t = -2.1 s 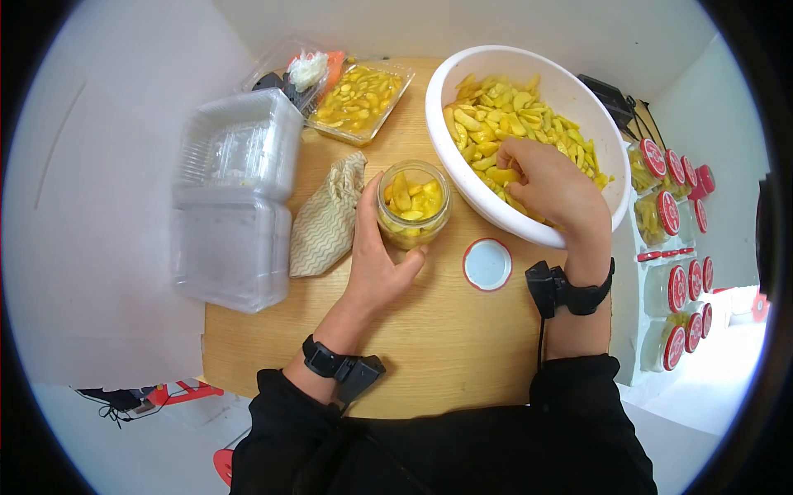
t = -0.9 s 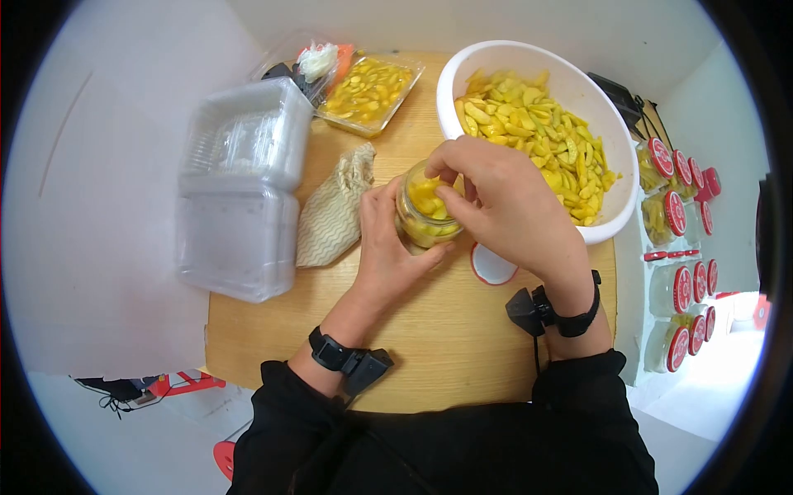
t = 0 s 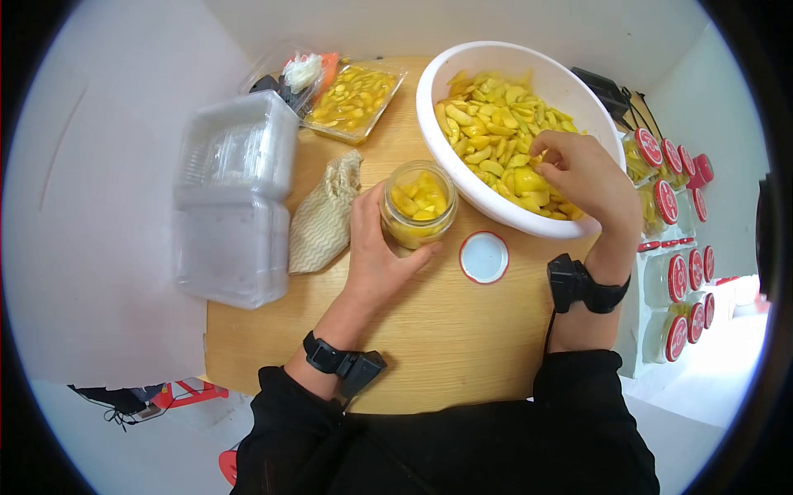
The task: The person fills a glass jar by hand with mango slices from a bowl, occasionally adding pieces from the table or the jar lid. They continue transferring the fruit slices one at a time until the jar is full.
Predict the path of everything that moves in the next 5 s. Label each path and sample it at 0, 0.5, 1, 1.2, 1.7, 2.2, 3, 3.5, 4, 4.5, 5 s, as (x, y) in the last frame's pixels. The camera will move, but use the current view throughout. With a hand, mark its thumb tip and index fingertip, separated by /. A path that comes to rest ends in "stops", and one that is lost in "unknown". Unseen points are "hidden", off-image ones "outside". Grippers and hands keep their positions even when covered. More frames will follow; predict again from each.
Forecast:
yellow mango slice: hidden hidden hidden hidden hidden (499, 166) (466, 169) (422, 202) (430, 200) stops
right hand: (548, 163)/(541, 149) (511, 169)/(500, 155) (495, 189)/(474, 179) (492, 188)/(472, 180) (494, 192)/(476, 186) (504, 165)/(492, 156) (469, 162)/(450, 142) (423, 189)/(406, 172) (441, 178)/(420, 160) (499, 143)/(487, 123) (476, 172)/(472, 149)

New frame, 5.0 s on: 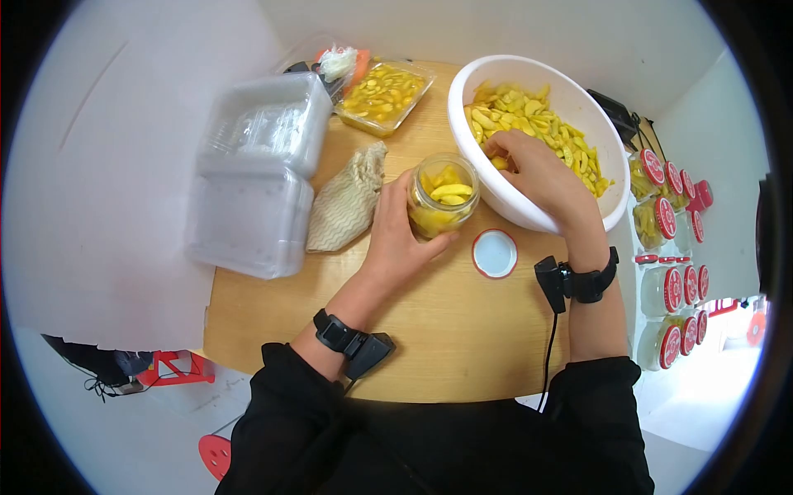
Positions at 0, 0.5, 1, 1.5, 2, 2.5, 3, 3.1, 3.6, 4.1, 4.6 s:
yellow mango slice: hidden hidden hidden (500, 162) (503, 134) (453, 174) (450, 175) (450, 175) (450, 175) hidden hidden
right hand: (496, 171)/(494, 150) (487, 172)/(479, 156) (487, 176)/(478, 172) (492, 173)/(485, 170) (503, 145)/(495, 133) (477, 179)/(458, 158) (480, 183)/(456, 164) (480, 181)/(460, 165) (515, 122)/(508, 102) (496, 141)/(489, 112) (481, 138)/(472, 112)

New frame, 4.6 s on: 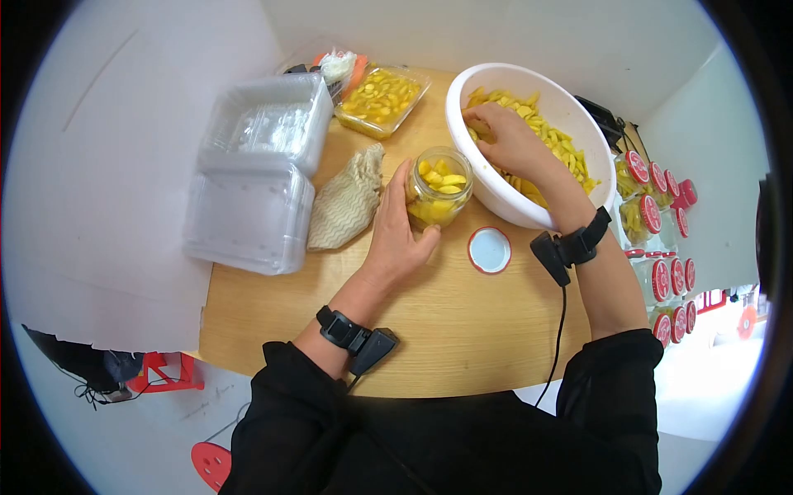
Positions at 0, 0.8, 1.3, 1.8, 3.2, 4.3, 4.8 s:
yellow mango slice: hidden (497, 123) (449, 172) (439, 187) hidden hidden hidden
yellow mango slice: hidden hidden hidden hidden hidden (509, 133) (484, 120)
right hand: (476, 140)/(467, 116) (500, 116)/(495, 108) (463, 163)/(463, 158) (452, 181)/(447, 177) (515, 98)/(512, 88) (513, 138)/(516, 130) (480, 132)/(479, 119)

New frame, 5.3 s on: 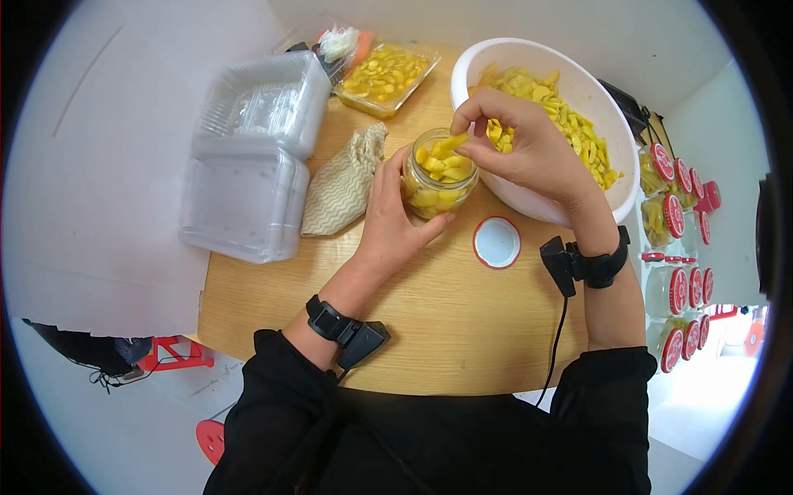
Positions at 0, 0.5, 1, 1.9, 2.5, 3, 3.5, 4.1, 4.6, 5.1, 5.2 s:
glass jar: (440, 174) (439, 174) (438, 174) (425, 178) (422, 176) (423, 176) (423, 176) (427, 177) (432, 180) stops
yellow mango slice: hidden hidden hidden hidden hidden hidden (489, 102) (458, 121) (440, 179) hidden hidden
left hand: (447, 214)/(411, 144) (445, 213)/(413, 145) (445, 214)/(410, 147) (450, 212)/(393, 147) (447, 211)/(395, 141) (447, 212)/(396, 142) stops
right hand: (465, 150)/(466, 133) (467, 145)/(468, 134) (490, 103)/(486, 88) (508, 88)/(507, 76) (501, 112)/(500, 96) (477, 125)/(467, 103) (486, 108)/(480, 97) (468, 127)/(457, 111) (453, 179)/(449, 168) (475, 115)/(467, 102) (504, 80)/(496, 69)

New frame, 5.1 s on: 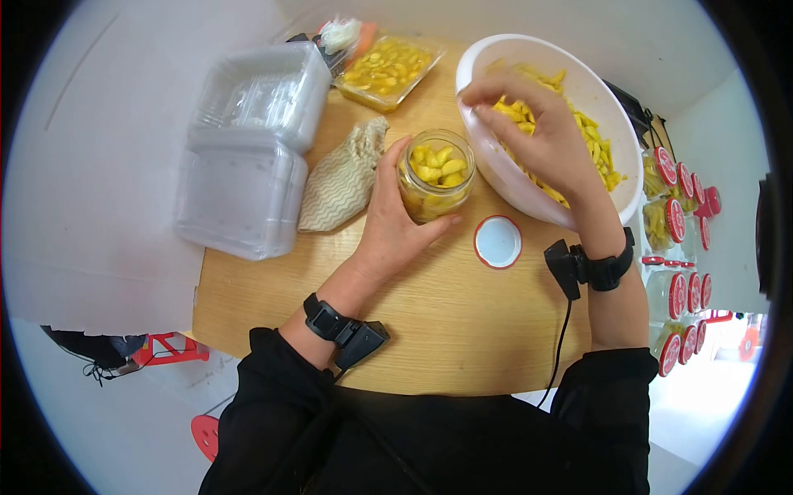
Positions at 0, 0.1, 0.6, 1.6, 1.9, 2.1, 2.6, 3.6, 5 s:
yellow mango slice: hidden hidden hidden hidden hidden (510, 111) (502, 116) (480, 106) (447, 177)
right hand: (483, 111)/(475, 98) (514, 77)/(505, 65) (539, 83)/(536, 69) (534, 120)/(528, 101) (526, 115)/(523, 98) (520, 117)/(515, 99) (508, 119)/(502, 104) (486, 114)/(476, 101) (464, 164)/(450, 156)

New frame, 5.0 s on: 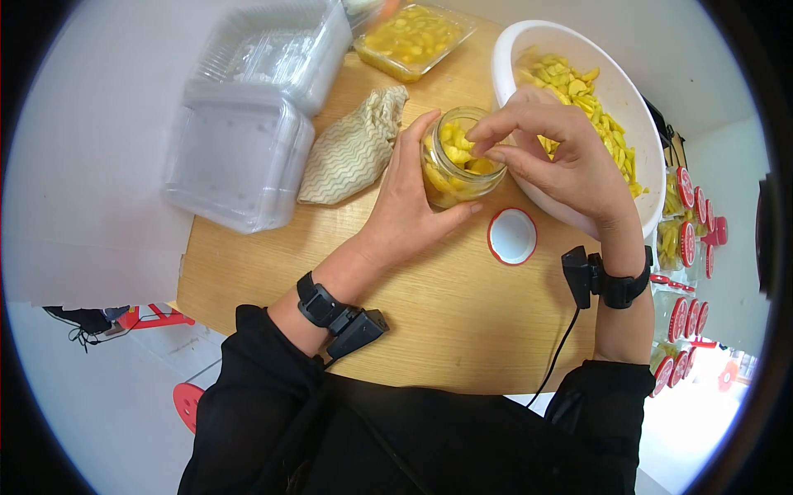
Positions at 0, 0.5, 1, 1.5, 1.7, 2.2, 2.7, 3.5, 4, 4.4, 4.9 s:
glass jar: (462, 158) (463, 157) (467, 151) (459, 133) (457, 133) (453, 137) (450, 134) stops
left hand: (473, 207)/(435, 112) (474, 205)/(435, 113) (445, 193)/(431, 108) (449, 181)/(416, 106) (458, 187)/(414, 102) (457, 186)/(422, 105) (459, 187)/(419, 106) (456, 180)/(420, 110) (457, 181)/(418, 109) (456, 182)/(423, 116) (457, 183)/(415, 111)
right hand: (498, 151)/(485, 139) (525, 99)/(515, 83) (568, 63)/(560, 47) (566, 65)/(564, 51) (565, 69)/(563, 51) (553, 81)/(549, 66) (556, 79)/(552, 67) (544, 104)/(534, 83) (542, 121)/(525, 94) (545, 103)/(536, 87) (558, 111)/(550, 91)

